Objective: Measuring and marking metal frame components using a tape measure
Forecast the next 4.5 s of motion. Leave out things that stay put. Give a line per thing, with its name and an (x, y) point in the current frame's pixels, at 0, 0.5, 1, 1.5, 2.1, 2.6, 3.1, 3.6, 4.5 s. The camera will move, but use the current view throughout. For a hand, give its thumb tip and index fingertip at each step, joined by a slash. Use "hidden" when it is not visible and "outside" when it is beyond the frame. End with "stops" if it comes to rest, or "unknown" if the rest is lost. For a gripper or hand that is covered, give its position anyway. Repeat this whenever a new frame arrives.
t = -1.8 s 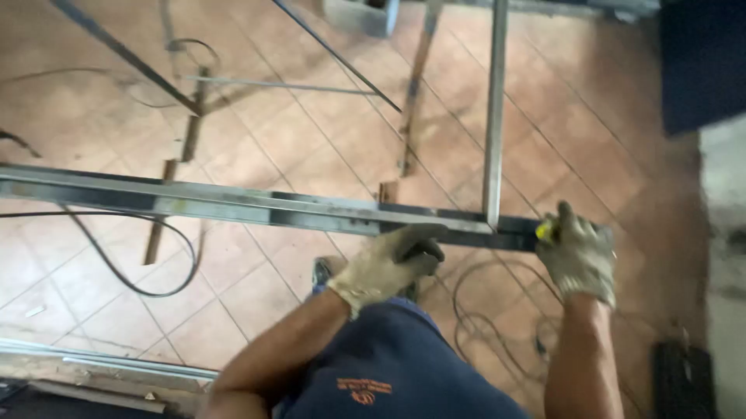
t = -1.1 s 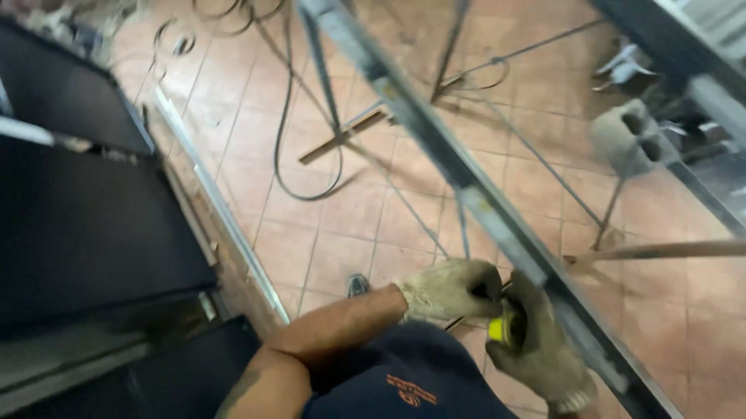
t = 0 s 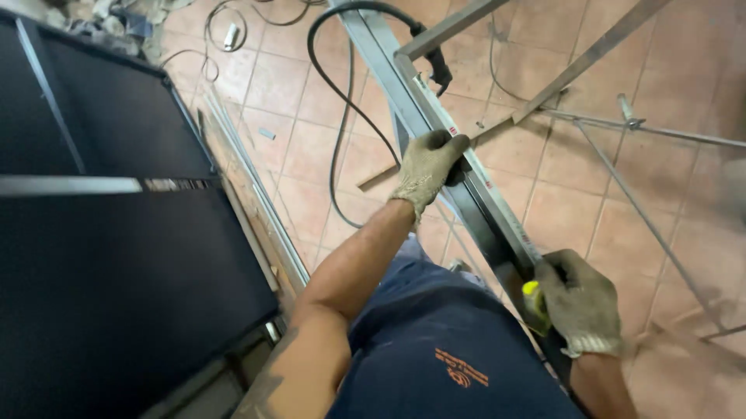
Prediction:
yellow tape measure: (535, 303) (493, 256) (510, 273) outside outside outside outside outside outside
left hand: (463, 141)/(459, 160) (443, 116)/(442, 137) (462, 137)/(458, 161) outside outside outside outside outside outside
right hand: (541, 266)/(539, 270) (506, 226)/(503, 239) (524, 244)/(519, 256) outside outside outside outside outside outside

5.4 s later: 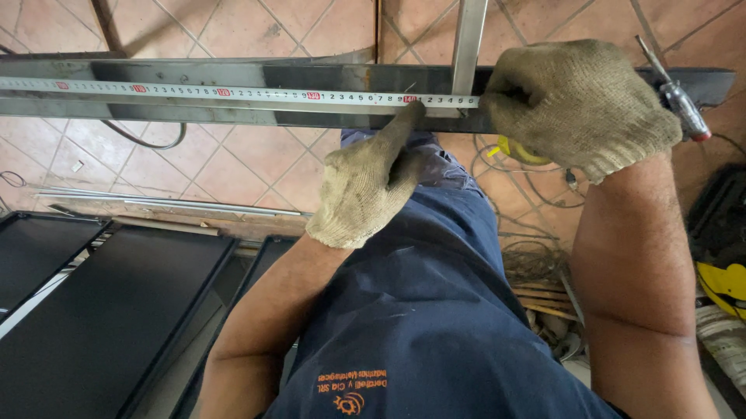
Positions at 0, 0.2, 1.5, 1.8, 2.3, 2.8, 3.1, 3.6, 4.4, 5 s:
yellow tape measure: (527, 149) (527, 150) (505, 177) (376, 208) (228, 218) (195, 240) (215, 235) (259, 238) outside outside
left hand: (420, 160)/(416, 104) (422, 156)/(419, 104) (176, 115)/(217, 65) (53, 113)/(79, 94) (41, 123)/(48, 104) outside/(30, 151) (46, 198)/(92, 195) (163, 221)/(189, 213) outside outside
right hand: (496, 103)/(504, 100) (495, 98)/(499, 99) (459, 126)/(456, 130) (335, 171)/(336, 155) (205, 189)/(205, 169) (198, 179)/(217, 191) (213, 169)/(227, 176) (235, 187)/(249, 201) outside outside

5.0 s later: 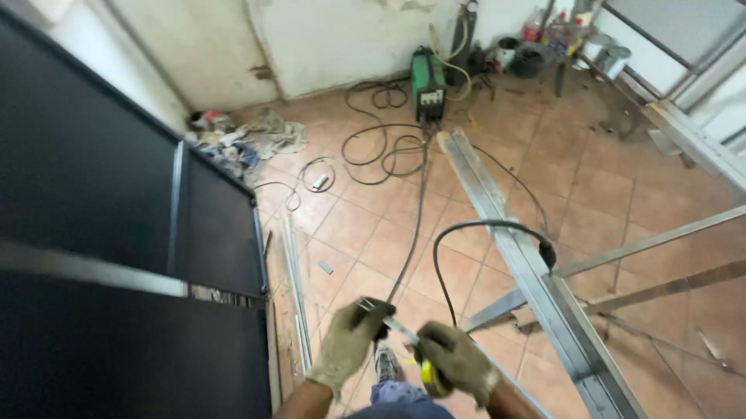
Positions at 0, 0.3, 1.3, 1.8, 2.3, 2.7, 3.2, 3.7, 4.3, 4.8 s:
yellow tape measure: (434, 376) (405, 251) (504, 27) (545, 30) (506, 25) (385, 61) (387, 130) (402, 209) (509, 252) (537, 246)
left hand: (382, 307)/(397, 312) (355, 196)/(369, 204) outside/(517, 6) outside (557, 15)/(544, 26) (477, 67)/(465, 75) (474, 124)/(457, 136) (570, 184)/(556, 201) (659, 232)/(630, 236) (668, 230)/(640, 231)
right hand: (420, 342)/(418, 352) (393, 228)/(392, 233) (512, 21)/(504, 32) (555, 52)/(551, 57) (516, 49)/(512, 53) (386, 95)/(386, 105) (395, 162)/(391, 169) (406, 254)/(404, 253) (517, 286)/(500, 287) (544, 284)/(525, 278)

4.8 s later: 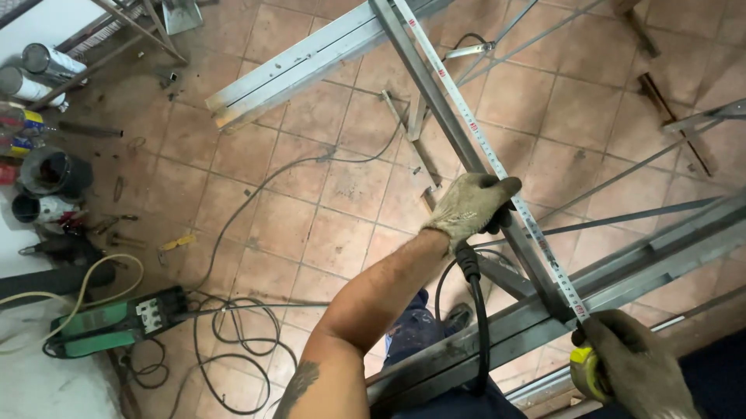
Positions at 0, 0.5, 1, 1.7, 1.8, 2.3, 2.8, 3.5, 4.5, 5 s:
yellow tape measure: (589, 372) (592, 364) (584, 378) (584, 378) (585, 375) outside outside outside outside outside
left hand: (516, 182)/(511, 210) (526, 206)/(516, 229) (545, 305)/(537, 315) (542, 309)/(535, 318) (549, 322)/(539, 329) (710, 359)/(691, 353) outside outside outside outside
right hand: (589, 321)/(579, 338) (588, 319)/(578, 335) (580, 334)/(580, 332) (576, 332)/(575, 327) (579, 329)/(573, 324) (690, 417)/(675, 417) outside outside outside outside

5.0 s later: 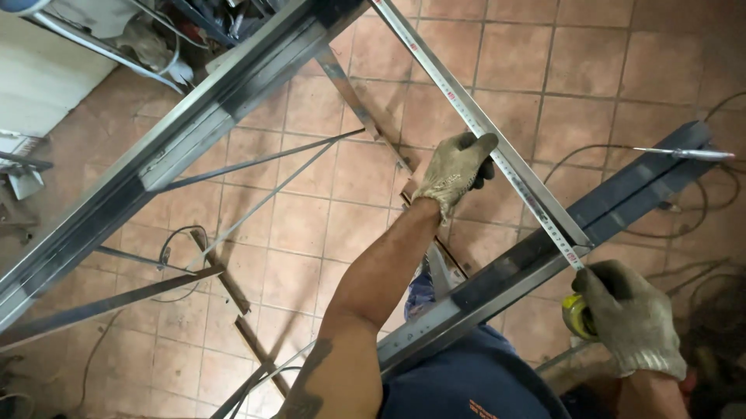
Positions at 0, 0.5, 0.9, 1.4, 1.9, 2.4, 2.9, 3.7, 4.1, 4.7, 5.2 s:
yellow tape measure: (580, 317) (580, 305) (600, 314) (588, 309) (592, 312) (558, 362) outside outside outside outside outside
left hand: (493, 140)/(490, 163) (487, 132)/(486, 155) (517, 188)/(516, 203) (558, 263)/(555, 246) (559, 264)/(556, 248) (440, 205)/(442, 208) (410, 390)/(423, 376) outside outside outside outside
right hand: (587, 274)/(583, 284) (583, 265)/(579, 266) (590, 277)/(585, 281) (577, 268)/(587, 264) (579, 271)/(585, 268) (527, 305)/(524, 287) (501, 408)/outside outside outside outside outside

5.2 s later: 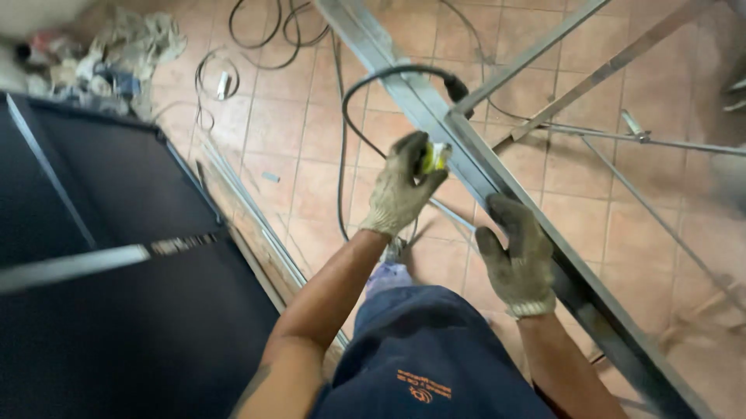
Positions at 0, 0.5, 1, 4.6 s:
yellow tape measure: (434, 158) (418, 81) (424, 85) (424, 85)
rectangular steel tube frame: (606, 303) (606, 303) (732, 404) outside
left hand: (446, 175)/(426, 135) (459, 137)/(460, 95) (595, 350)/(618, 335) outside/(686, 411)
right hand: (484, 226)/(497, 200) (532, 267)/(543, 259) (637, 380)/(665, 377) unknown

